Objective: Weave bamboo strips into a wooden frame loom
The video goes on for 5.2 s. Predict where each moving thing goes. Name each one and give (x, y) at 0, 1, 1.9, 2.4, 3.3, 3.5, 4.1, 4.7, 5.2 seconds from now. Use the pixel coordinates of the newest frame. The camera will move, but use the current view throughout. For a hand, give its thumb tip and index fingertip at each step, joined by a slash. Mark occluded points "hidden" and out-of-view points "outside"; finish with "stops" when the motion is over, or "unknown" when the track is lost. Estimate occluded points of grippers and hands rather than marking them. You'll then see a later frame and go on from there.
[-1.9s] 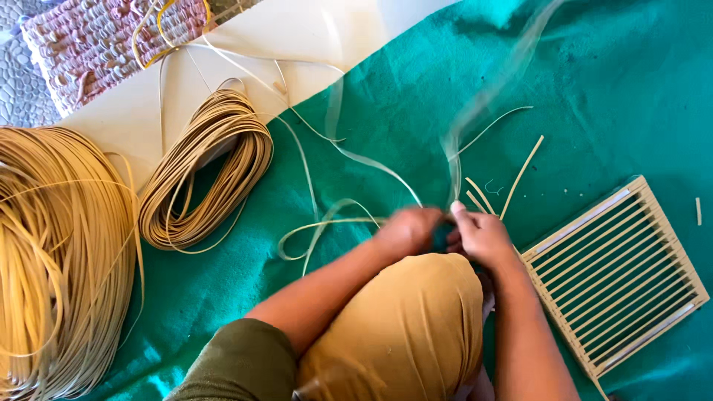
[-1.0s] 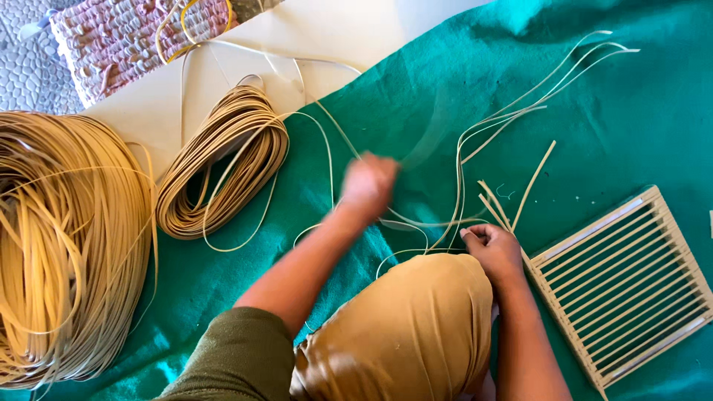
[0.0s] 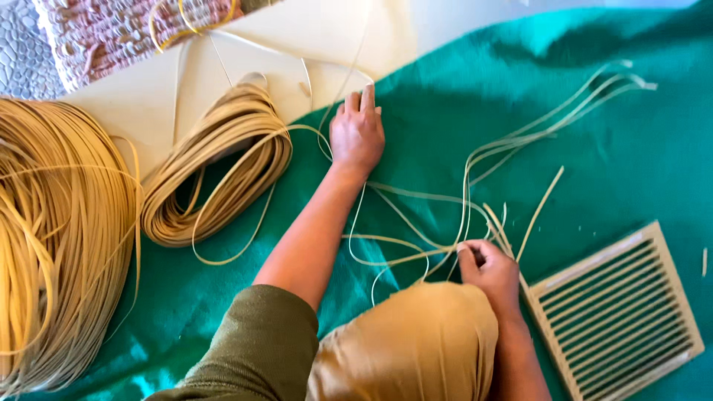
long flat bamboo strip: hidden (430, 197) (500, 250) (437, 244) (556, 336) (585, 319) (504, 214) (493, 203) (490, 206)
left hand: (377, 113)/(370, 89) (457, 233)/(452, 230) (492, 238)/(495, 237) (330, 322)/(337, 301) outside/(595, 386) (627, 353)/(600, 344) (560, 280)/(552, 277) (552, 267)/(545, 271) (549, 266)/(542, 271)
right hand: (461, 251)/(460, 245) (473, 229)/(462, 227) (517, 256)/(536, 247) (459, 261)/(451, 242) outside/(587, 387) outside (586, 303)/(574, 297) (563, 289)/(550, 283) (564, 291)/(546, 296)

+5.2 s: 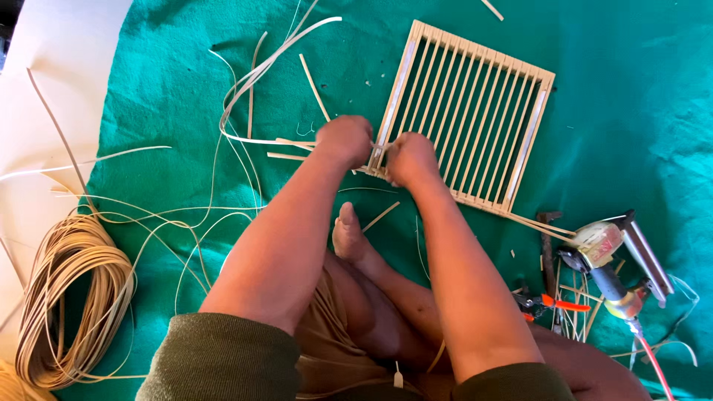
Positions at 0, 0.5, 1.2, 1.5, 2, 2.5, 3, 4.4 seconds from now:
long flat bamboo strip: (273, 143) (287, 137) (308, 142) (305, 138) (325, 137) (331, 136) (346, 138) (349, 144)
left hand: (360, 142)/(366, 148) (349, 150)/(346, 150) (356, 153)/(355, 151) (341, 147)/(338, 148) (344, 145)/(336, 147) (352, 143)/(348, 147) (361, 145)/(353, 148) (346, 140)/(342, 141)
right hand: (395, 147)/(386, 163) (403, 148)/(402, 158) (434, 162)/(425, 168) (439, 161)/(437, 165) (456, 169)/(449, 180) (470, 171)/(467, 179) (490, 176)/(487, 183) (492, 180)/(503, 190)

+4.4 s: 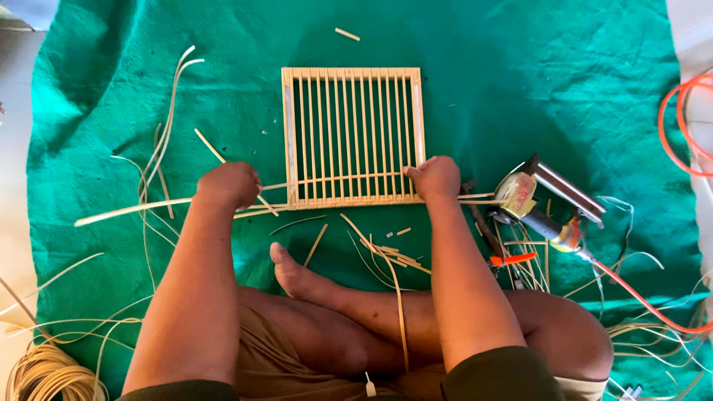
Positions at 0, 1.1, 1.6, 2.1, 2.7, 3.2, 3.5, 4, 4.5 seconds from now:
long flat bamboo strip: (263, 188) (325, 192) (359, 194) (360, 196) (365, 197) (368, 206) (374, 201) (382, 209) (363, 205)
left hand: (255, 186)/(256, 188) (319, 207)/(287, 182) (333, 217)/(321, 199) (330, 214)/(320, 201) (364, 205)/(364, 192) (365, 203)/(368, 198) (363, 201)/(367, 197) (368, 208)/(371, 205) (396, 204)/(400, 203)
right hand: (405, 171)/(419, 176) (473, 186)/(475, 191) (495, 184)/(499, 187) (509, 179)/(512, 185) (451, 183)/(447, 184) (446, 183)/(444, 178) (402, 201)/(387, 190) (405, 198)/(392, 195) (429, 198)/(425, 199)

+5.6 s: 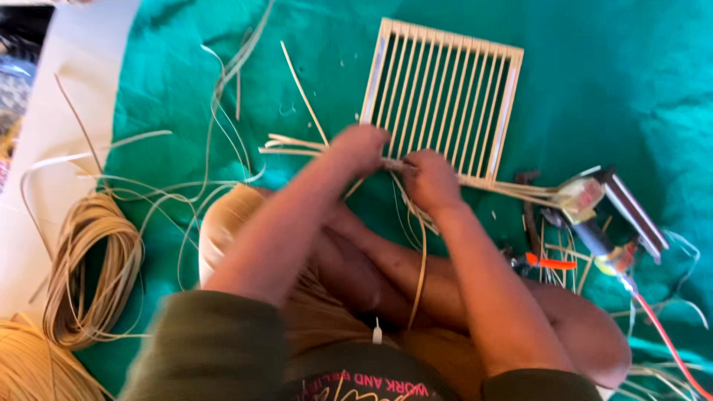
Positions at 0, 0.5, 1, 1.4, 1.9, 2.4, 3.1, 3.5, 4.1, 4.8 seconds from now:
long flat bamboo strip: hidden hidden hidden hidden (240, 86) (240, 82) (330, 131) (350, 120) (336, 152) (292, 157)
bent bamboo strip: (423, 251) (420, 238) (508, 167) (513, 193) hidden hidden hidden hidden hidden hidden
left hand: (385, 162)/(387, 144) (404, 151)/(406, 151) (431, 165)/(440, 178) (334, 139)/(336, 134) (266, 124)/(244, 111) (249, 115)/(238, 111) (415, 150)/(401, 165) (363, 124)/(356, 131) (379, 154)/(378, 156) (395, 160)/(391, 163)
right hand: (402, 164)/(402, 168) (427, 188)/(422, 195) (585, 109)/(586, 115) (497, 202)/(521, 201) (481, 191)/(487, 195) (476, 186)/(483, 185) (414, 167)/(411, 163) (483, 165)/(488, 181) (416, 193)/(422, 183) (435, 168)/(426, 173)

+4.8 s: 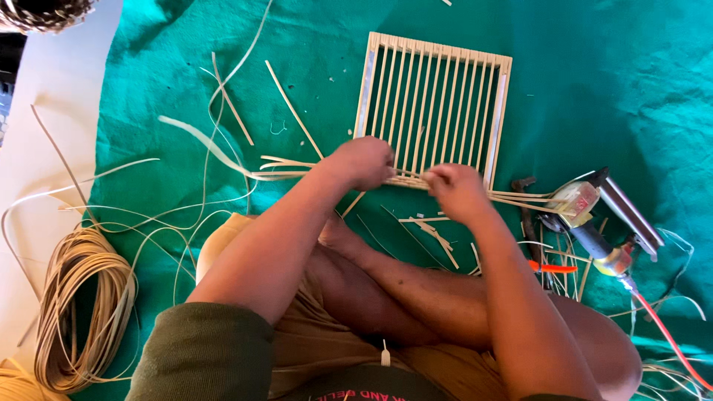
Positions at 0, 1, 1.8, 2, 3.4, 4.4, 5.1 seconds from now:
long flat bamboo strip: (284, 175) (200, 159) (210, 167) (210, 164) (258, 141) (290, 143) (315, 141)
left hand: (390, 172)/(386, 174) (322, 147)/(327, 149) (326, 151)/(341, 158) (334, 159)/(345, 159) (314, 154)/(314, 151) (311, 149)/(310, 147) (327, 143)/(326, 147)
right hand: (432, 178)/(423, 182) (364, 157)/(358, 149) (362, 160)/(358, 151) (360, 153)/(360, 151) (402, 155)/(408, 161) (438, 159)/(440, 166) (458, 161)/(456, 166)

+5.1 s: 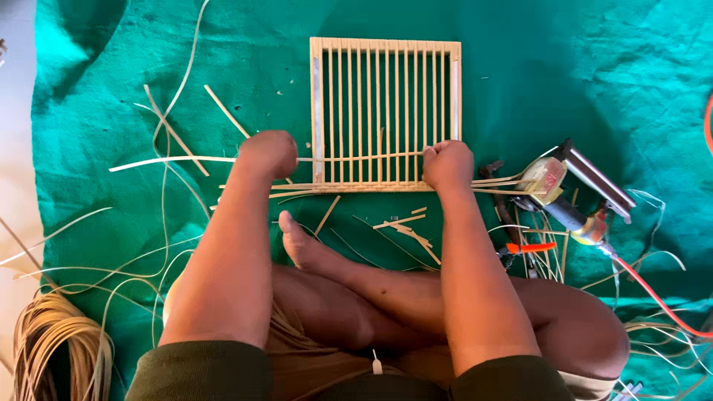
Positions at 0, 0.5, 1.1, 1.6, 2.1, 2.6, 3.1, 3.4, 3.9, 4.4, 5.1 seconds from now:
long flat bamboo strip: (273, 159) (263, 160) (290, 162) (304, 165) (324, 161) (363, 158) (376, 160) (379, 160) (375, 161) (376, 167) (374, 181)
left hand: (285, 160)/(286, 163) (285, 161)/(285, 163) (286, 162)/(285, 164) (311, 162)/(298, 177) (329, 175)/(299, 170) (323, 173)/(293, 173) (291, 174)/(301, 171) (296, 184)/(303, 175) (297, 180)/(306, 176) (294, 176)/(296, 177) (360, 179)/(365, 178)
right hand: (424, 154)/(423, 159) (442, 151)/(443, 150) (456, 152)/(460, 152) (506, 151)/(514, 157) (488, 160)/(490, 166) (543, 166)/(543, 167) (541, 167)/(553, 165) (544, 163)/(547, 151) (356, 206)/(346, 167) (354, 196)/(345, 179) (369, 182)/(377, 183)

